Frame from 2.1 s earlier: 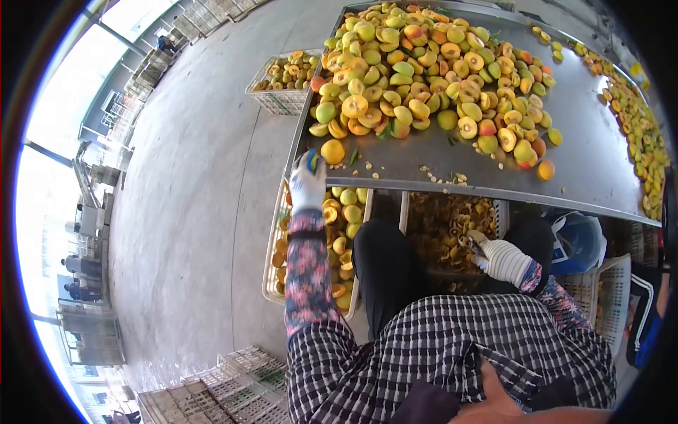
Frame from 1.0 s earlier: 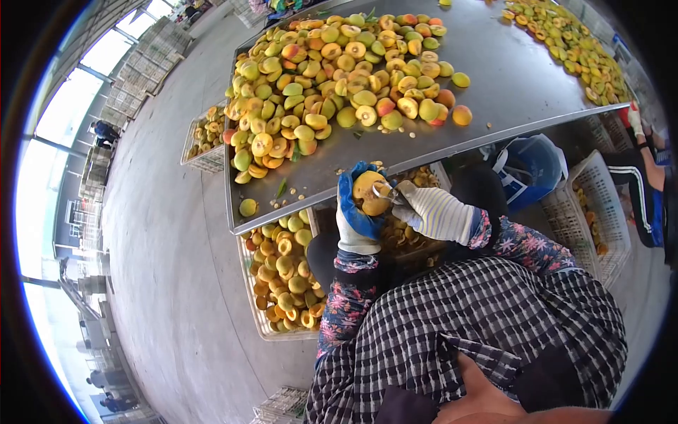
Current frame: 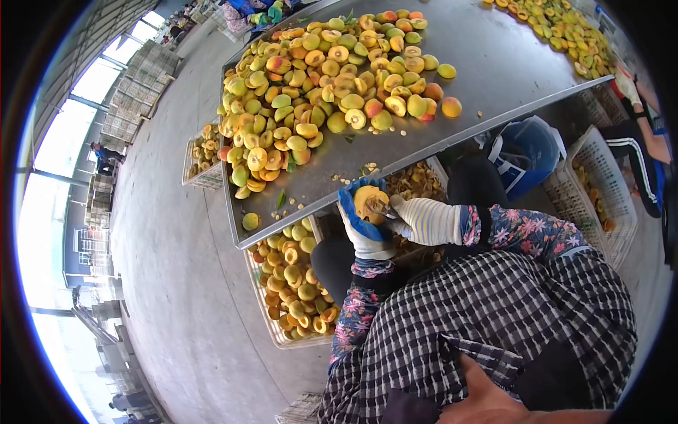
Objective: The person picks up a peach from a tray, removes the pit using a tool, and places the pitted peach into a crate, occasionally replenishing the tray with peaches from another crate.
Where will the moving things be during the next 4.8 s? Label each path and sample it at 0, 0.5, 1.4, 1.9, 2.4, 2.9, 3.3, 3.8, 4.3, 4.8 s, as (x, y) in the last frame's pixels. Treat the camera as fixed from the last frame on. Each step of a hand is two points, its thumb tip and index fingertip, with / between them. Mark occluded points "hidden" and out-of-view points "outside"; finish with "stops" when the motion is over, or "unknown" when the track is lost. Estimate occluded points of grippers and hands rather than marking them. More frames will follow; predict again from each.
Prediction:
metal pitting tool: (382, 209) (383, 213) (385, 214) (389, 215) (391, 214) (407, 192) (423, 119) (425, 121) (431, 122) (434, 128)
yellow peach half: (371, 202) (373, 208) (376, 208) (387, 201) (377, 212) hidden hidden hidden hidden hidden
heap of peach halves: (321, 87) (321, 87) (321, 87) (321, 87) (321, 87) (321, 87) (321, 87) (323, 99) (336, 102) (340, 111)
left hand: (341, 194)/(356, 184) (341, 191)/(361, 188) (341, 187)/(373, 185) (362, 184)/(379, 181) (353, 191)/(370, 188) (266, 267)/(263, 263) (245, 166)/(225, 170) (260, 137)/(258, 137) (223, 99)/(229, 104) (250, 104)/(247, 103)
right hand: (397, 215)/(390, 207) (394, 202)/(381, 212) (392, 213)/(398, 236) (395, 218)/(402, 238) (397, 223)/(406, 240) (415, 213)/(411, 195) (423, 133)/(419, 123) (422, 133)/(419, 124) (426, 133)/(427, 128) (426, 140)/(428, 133)

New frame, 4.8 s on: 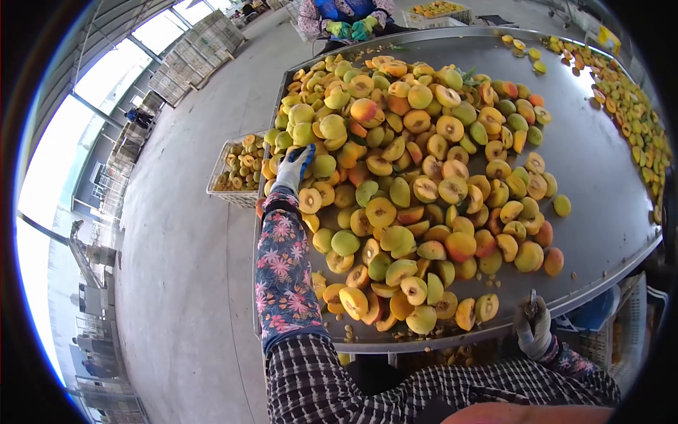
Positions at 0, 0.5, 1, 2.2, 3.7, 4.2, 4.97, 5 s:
metal pitting tool: (532, 305) (527, 297) (532, 289) (441, 405) (438, 393) (445, 415) (454, 385) (455, 385)
greenish-yellow peach half: hidden hidden hidden (428, 379) (434, 394) (438, 381) hidden hidden
yellow-orange peach half: hidden hidden hidden (342, 367) (342, 367) (342, 367) (340, 330) (340, 327)
heap of peach halves: (413, 191) (425, 196) (437, 197) (422, 218) stops
left hand: (311, 154)/(307, 147) (383, 220)/(401, 206) (405, 252)/(402, 224) (398, 380)/(411, 352) (419, 371)/(447, 372) (419, 364)/(436, 357) (341, 332)/(344, 304) (342, 330)/(344, 302)
right hand: (519, 318)/(522, 307) (517, 311)/(519, 298) (520, 303)/(524, 286) (449, 418)/(456, 403) (436, 410)/(435, 392) (454, 413)/outside (457, 400)/(462, 381) (458, 401)/(463, 381)

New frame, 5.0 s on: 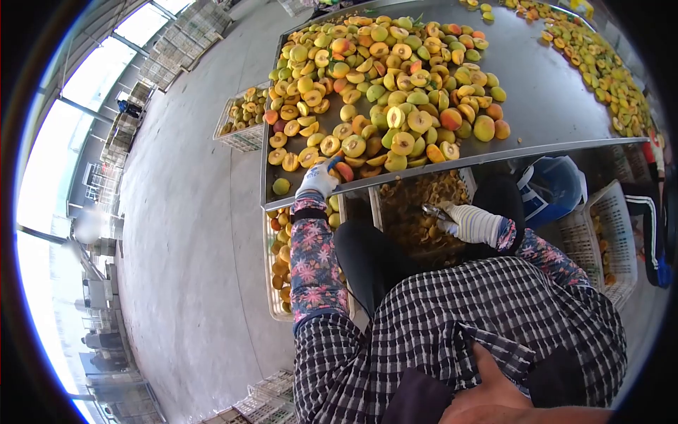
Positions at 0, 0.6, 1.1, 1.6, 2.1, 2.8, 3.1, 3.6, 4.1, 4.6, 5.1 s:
metal pitting tool: (434, 211) (423, 185) (417, 190) (417, 198) (416, 204) (428, 200) (445, 197) (435, 209) (439, 195) (423, 175) (413, 198)
yellow-orange peach half: (333, 175) (374, 178) (407, 184) (407, 187) (409, 194) (418, 189) (378, 199) hidden hidden hidden hidden
red-skinned peach half: (343, 172) (343, 172) (343, 172) (343, 172) (343, 172) (343, 172) (343, 172) (343, 172) (358, 166) (407, 194) (401, 195)
left hand: (335, 179)/(336, 158) (364, 188)/(373, 166) (379, 164)/(401, 157) (385, 170)/(402, 163) (393, 169)/(408, 167) (397, 165)/(411, 166) (356, 179)/(369, 176) (323, 184)/(308, 180) (365, 180)/(353, 154) (375, 175)/(397, 160) (372, 180)/(389, 169)
right hand: (440, 226)/(441, 211) (429, 206)/(428, 185) (429, 206)/(433, 191) (424, 205)/(427, 205) (420, 218)/(415, 218) (430, 211)/(430, 224) (447, 209)/(449, 216) (441, 223)/(442, 223) (442, 209)/(441, 213) (427, 189)/(419, 175) (423, 214)/(424, 200)

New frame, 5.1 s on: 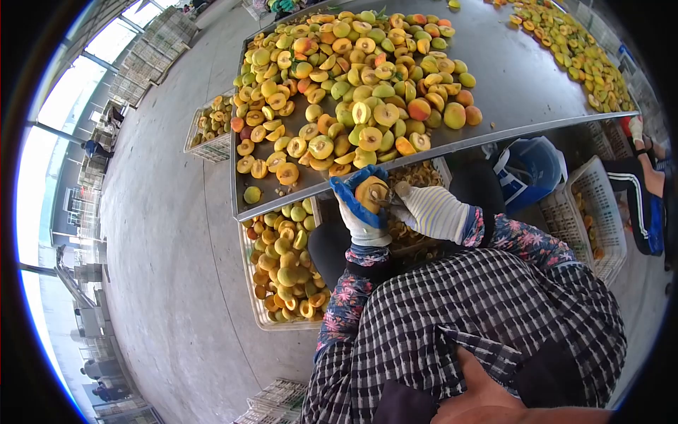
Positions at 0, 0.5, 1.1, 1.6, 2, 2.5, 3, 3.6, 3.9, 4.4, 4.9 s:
metal pitting tool: (385, 196) (390, 207) (388, 210) (392, 209) (393, 204) (408, 204) (426, 208) (430, 204) (409, 180) (397, 182) (394, 187)
small greenish peach half: hidden hidden hidden hidden hidden hidden hidden hidden (367, 158) (384, 171) (383, 179)
left hand: (339, 182)/(356, 168) (340, 180)/(376, 176) (341, 180)/(377, 179) (362, 168)/(384, 173) (356, 168)/(389, 177) (346, 174)/(370, 182) (281, 216)/(274, 216) (378, 143)/(358, 129) (355, 149)/(356, 137) (358, 154)/(377, 151) (357, 160)/(376, 156)
right hand: (396, 211)/(396, 197) (398, 198)/(388, 209) (391, 221)/(388, 220) (391, 220)/(397, 225) (398, 209)/(402, 228) (415, 211)/(422, 226) (437, 221)/(435, 205) (435, 215)/(426, 198) (415, 200)/(415, 183) (404, 194)/(403, 175) (409, 201)/(407, 184)

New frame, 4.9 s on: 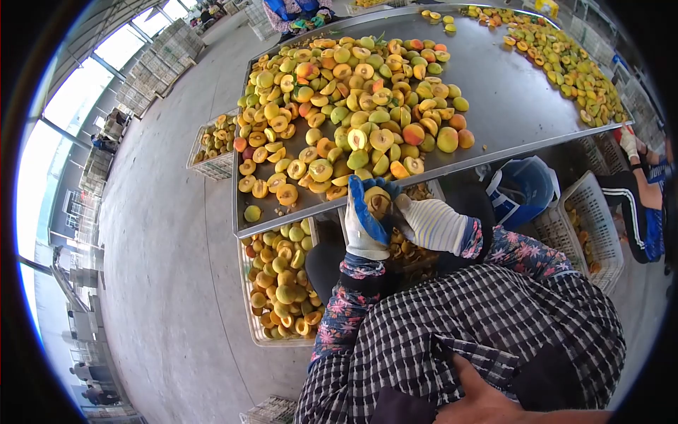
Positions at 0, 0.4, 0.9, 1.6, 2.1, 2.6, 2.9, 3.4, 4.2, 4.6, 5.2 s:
metal pitting tool: (388, 209) (389, 215) (386, 219) (391, 215) (422, 231) (413, 236) (414, 234) (375, 199) (382, 215) (379, 217) (390, 214)
orange peach half: (287, 194) (287, 194) (287, 194) (287, 194) (287, 194) (289, 192) (279, 185) (362, 198) (371, 208) (370, 209) (383, 208)
left hand: (352, 182)/(370, 179) (356, 187)/(377, 187) (346, 182)/(374, 189) (363, 196)/(386, 192) (282, 238)/(280, 244) (288, 185)/(272, 187) (275, 179)/(277, 174) (331, 190)/(346, 173) (363, 196)/(365, 187) (336, 197)/(364, 190) (359, 184)/(382, 189)
right hand: (402, 222)/(400, 207) (394, 220)/(389, 224) (390, 220)/(386, 229) (397, 220)/(397, 237) (427, 244)/(432, 233) (418, 248)/(420, 235) (417, 245)/(418, 234) (387, 217)/(389, 202) (389, 224)/(382, 221) (385, 228)/(387, 241) (395, 219)/(400, 238)

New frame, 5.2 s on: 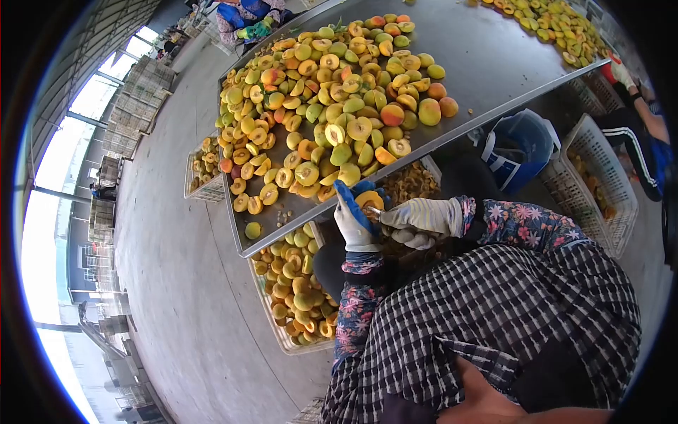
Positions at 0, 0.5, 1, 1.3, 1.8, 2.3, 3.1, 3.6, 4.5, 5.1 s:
metal pitting tool: (375, 211) (397, 207) (357, 214) (378, 186) (407, 211) (413, 215) (364, 205) (372, 216) (390, 209) (408, 215)
orange peach half: (369, 205) (354, 213) (357, 212) (362, 221) hidden hidden hidden hidden hidden hidden
golden peach half: (308, 188) (308, 188) (308, 188) (308, 188) (308, 188) (298, 189) (350, 202) (360, 208) (355, 215) hidden
left hand: (338, 186)/(364, 184) (314, 207)/(345, 194) (353, 210)/(356, 198) (359, 215)/(352, 200) (297, 221)/(284, 217) (291, 188)/(283, 181) (319, 203)/(339, 184) (326, 196)/(354, 185) (328, 198)/(341, 194) (329, 189)/(313, 194)
right hand: (381, 215)/(391, 234) (406, 215)/(414, 228) (365, 234)/(364, 215) (383, 209)/(385, 211) (415, 228)/(421, 211) (421, 230)/(425, 215) (379, 219)/(380, 200) (382, 227)/(375, 220) (398, 218)/(408, 230) (420, 227)/(423, 214)

